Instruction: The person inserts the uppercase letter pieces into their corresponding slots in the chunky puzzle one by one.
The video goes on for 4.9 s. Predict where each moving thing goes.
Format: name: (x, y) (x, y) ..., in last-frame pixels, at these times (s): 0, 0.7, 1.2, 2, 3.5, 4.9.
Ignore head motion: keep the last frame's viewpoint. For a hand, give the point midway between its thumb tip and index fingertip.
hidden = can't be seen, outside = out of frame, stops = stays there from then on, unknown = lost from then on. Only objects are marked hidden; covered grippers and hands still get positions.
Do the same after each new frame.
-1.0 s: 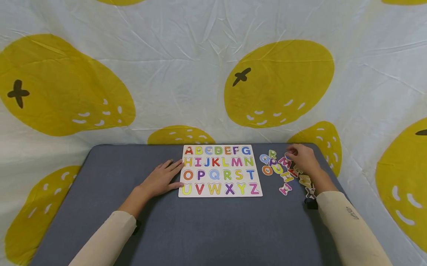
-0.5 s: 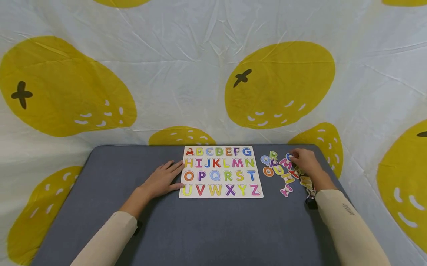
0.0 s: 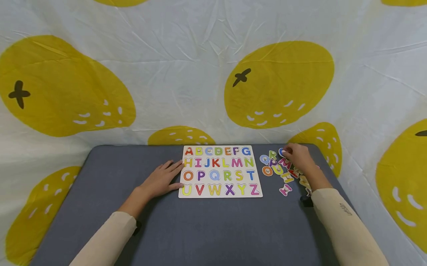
blue letter G piece: (283, 152) (252, 150) (246, 151) stops
yellow letter H piece: (287, 177) hidden hidden hidden (286, 175) (215, 163)
right hand: (288, 153) (257, 151) (249, 151) (262, 153) (293, 178) (221, 163)

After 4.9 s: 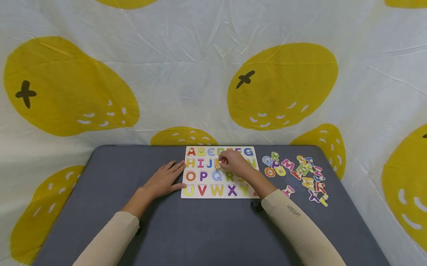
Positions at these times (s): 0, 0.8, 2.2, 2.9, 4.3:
yellow letter H piece: (218, 164) (189, 162) stops
pink letter I piece: (288, 191) (288, 191) (288, 191) (288, 191) (278, 183)
right hand: (224, 164) (195, 162) (229, 162) (272, 170) (284, 183)

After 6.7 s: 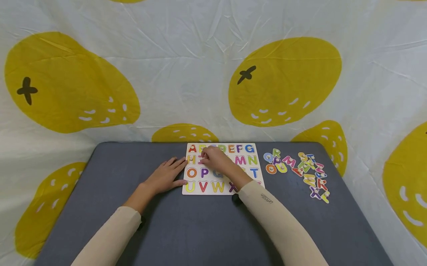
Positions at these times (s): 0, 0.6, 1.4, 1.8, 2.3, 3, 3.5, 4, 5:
blue letter J piece: (321, 174) (321, 174) hidden hidden hidden (314, 167) (287, 163) (254, 161) (213, 159)
right hand: (205, 159) (234, 160) (292, 160) (316, 166) (327, 177) (320, 172) (293, 165) (259, 161) (215, 160)

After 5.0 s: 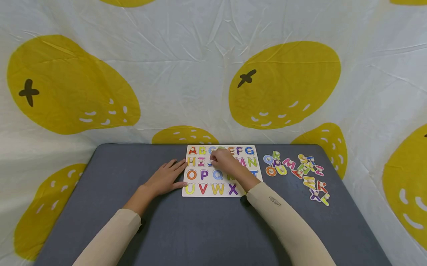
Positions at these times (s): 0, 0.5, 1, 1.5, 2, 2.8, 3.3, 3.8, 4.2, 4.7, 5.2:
red letter K piece: (321, 186) (321, 186) (321, 186) (321, 186) (321, 186) (318, 181) (296, 173) (263, 165) (238, 161) (221, 161) (219, 161)
right hand: (215, 162) (217, 161) (249, 162) (294, 172) (320, 182) (321, 183) (301, 175) (267, 166) (241, 163) (223, 161) (220, 162)

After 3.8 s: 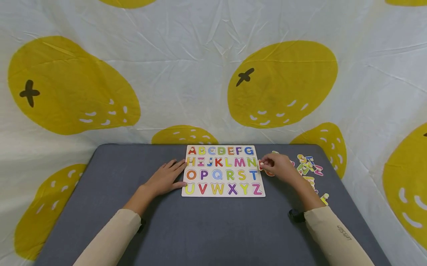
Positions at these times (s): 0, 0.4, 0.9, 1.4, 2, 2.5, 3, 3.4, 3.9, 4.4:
red letter K piece: (262, 165) (238, 161) (220, 161) stops
right hand: (266, 166) (241, 162) (222, 161) (219, 162) (226, 159) (246, 163) (270, 168) (291, 172) (313, 182) (326, 195)

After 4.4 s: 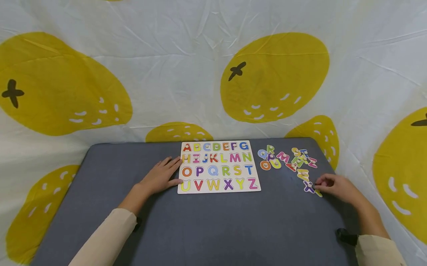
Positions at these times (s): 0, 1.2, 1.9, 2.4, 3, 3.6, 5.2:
yellow-green letter L piece: (318, 191) (288, 171) (239, 160) (223, 158) stops
right hand: (320, 187) (292, 171) (242, 161) (225, 159) (225, 159) (250, 158) (286, 154)

